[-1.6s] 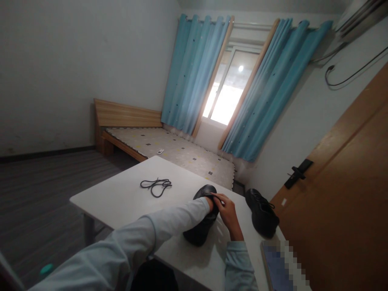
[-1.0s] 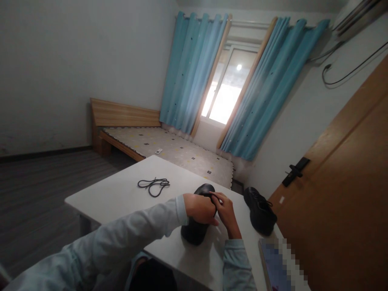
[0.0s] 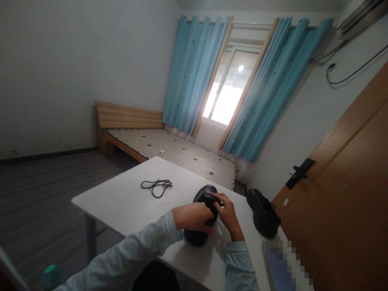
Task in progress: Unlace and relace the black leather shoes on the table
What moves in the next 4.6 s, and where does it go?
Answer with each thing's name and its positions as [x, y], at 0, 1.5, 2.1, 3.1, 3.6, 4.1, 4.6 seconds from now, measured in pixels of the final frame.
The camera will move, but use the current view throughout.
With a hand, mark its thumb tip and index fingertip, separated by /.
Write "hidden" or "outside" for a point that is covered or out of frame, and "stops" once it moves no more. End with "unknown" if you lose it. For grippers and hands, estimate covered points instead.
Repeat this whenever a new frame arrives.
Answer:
black shoelace: [157, 187] [165, 185] [175, 190] [177, 188] [183, 197] [168, 192] [168, 192]
left hand: [213, 234]/[208, 225] [166, 179]/[165, 177] [183, 182]/[184, 181] [186, 165]/[185, 165] [197, 172]/[198, 174] [200, 191]/[199, 190] [201, 191]/[200, 190]
right hand: [216, 202]/[209, 194] [208, 194]/[209, 189] [206, 197]/[206, 190] [207, 199]/[206, 194] [205, 198]/[204, 192] [205, 198]/[203, 195] [207, 194]/[204, 201]

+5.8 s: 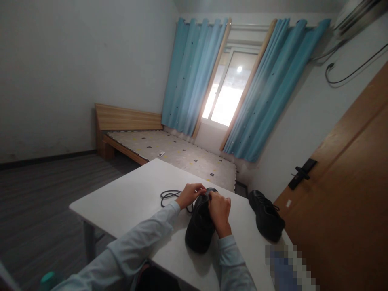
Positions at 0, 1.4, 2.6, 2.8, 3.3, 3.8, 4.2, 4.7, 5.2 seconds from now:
black shoelace: [172, 196] [173, 195] [174, 196] [174, 197] [175, 196] [174, 195] [172, 195] [184, 197] [188, 199]
left hand: [206, 191]/[206, 192] [211, 190]/[210, 194] [220, 201]/[221, 202] [220, 202]/[221, 202] [221, 201]/[222, 200] [221, 201]/[224, 199] [215, 188]/[216, 188] [176, 192]/[177, 190] [194, 177]/[196, 177]
right hand: [212, 196]/[209, 198] [220, 197]/[221, 194] [227, 205]/[227, 198] [227, 205]/[227, 198] [225, 202]/[225, 199] [221, 201]/[220, 206] [224, 202]/[224, 207] [227, 202]/[227, 206] [240, 198]/[238, 201]

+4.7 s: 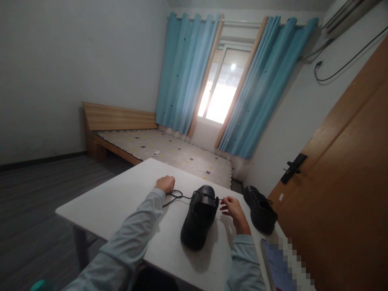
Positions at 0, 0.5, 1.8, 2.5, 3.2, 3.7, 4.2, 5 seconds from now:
black shoelace: [178, 196] [182, 198] [211, 191] [215, 188] [221, 177] [223, 169] [228, 168] [229, 158]
left hand: [170, 192]/[172, 189] [189, 175]/[190, 175] [211, 192]/[210, 191] [216, 187]/[216, 187] [221, 165]/[218, 165] [226, 149]/[222, 149] [235, 138]/[230, 140] [237, 116]/[236, 117]
right hand: [222, 199]/[222, 202] [234, 194]/[232, 197] [208, 192]/[212, 187] [203, 196]/[208, 188] [203, 197]/[214, 189] stops

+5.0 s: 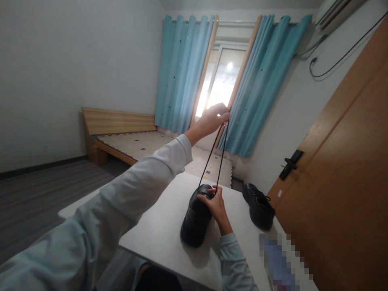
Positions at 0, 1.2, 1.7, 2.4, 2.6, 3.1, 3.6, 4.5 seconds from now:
black shoelace: [222, 156] [189, 190] [170, 196] [190, 192] [189, 192] [182, 200] [180, 202] [181, 203]
left hand: [228, 115]/[227, 117] [194, 176]/[193, 176] [196, 188]/[195, 186] [197, 184]/[198, 186] [198, 186]/[198, 186] [194, 180]/[195, 179] [194, 186]/[195, 185] [195, 190]/[196, 192]
right hand: [200, 195]/[212, 187] [200, 196]/[207, 191] [201, 191]/[203, 194] [201, 196]/[200, 193] stops

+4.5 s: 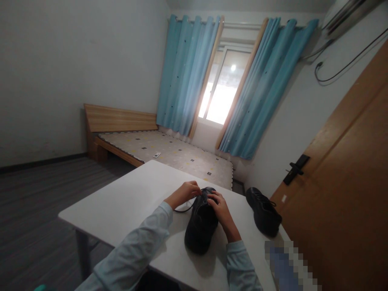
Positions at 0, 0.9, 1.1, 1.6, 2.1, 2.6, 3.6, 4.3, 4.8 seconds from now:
black shoelace: [187, 208] [188, 209] [190, 206] [197, 196] [225, 192] [235, 196] [227, 205] [227, 210] [228, 210]
left hand: [201, 194]/[203, 197] [199, 196]/[204, 195] [193, 191]/[199, 189] [199, 183]/[198, 181] [204, 191]/[204, 192] [213, 202]/[215, 193] [216, 204]/[218, 206] [216, 204]/[219, 205] [217, 202]/[216, 202]
right hand: [208, 199]/[206, 196] [208, 199]/[207, 199] [212, 198]/[211, 200] [222, 195]/[221, 198] [242, 189]/[240, 192] [270, 192]/[270, 195] [232, 200]/[227, 199] [222, 202]/[223, 206] [223, 203]/[221, 205]

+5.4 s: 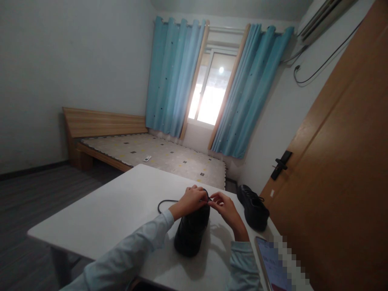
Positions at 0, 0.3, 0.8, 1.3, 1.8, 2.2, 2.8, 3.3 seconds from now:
black shoelace: [210, 199] [209, 198] [182, 202] [180, 200] [179, 200] [174, 210] stops
left hand: [206, 202]/[206, 201] [203, 188]/[202, 190] [191, 176]/[190, 181] [182, 170]/[181, 174] [187, 176]/[185, 178] [192, 198]/[191, 196] [194, 201]/[192, 199] [195, 202]/[194, 199]
right hand: [208, 203]/[210, 199] [201, 209]/[204, 193] [200, 211]/[203, 194] [202, 211]/[203, 194] [201, 210]/[203, 195] [199, 202]/[199, 203] [194, 205]/[192, 204] [193, 203]/[192, 203]

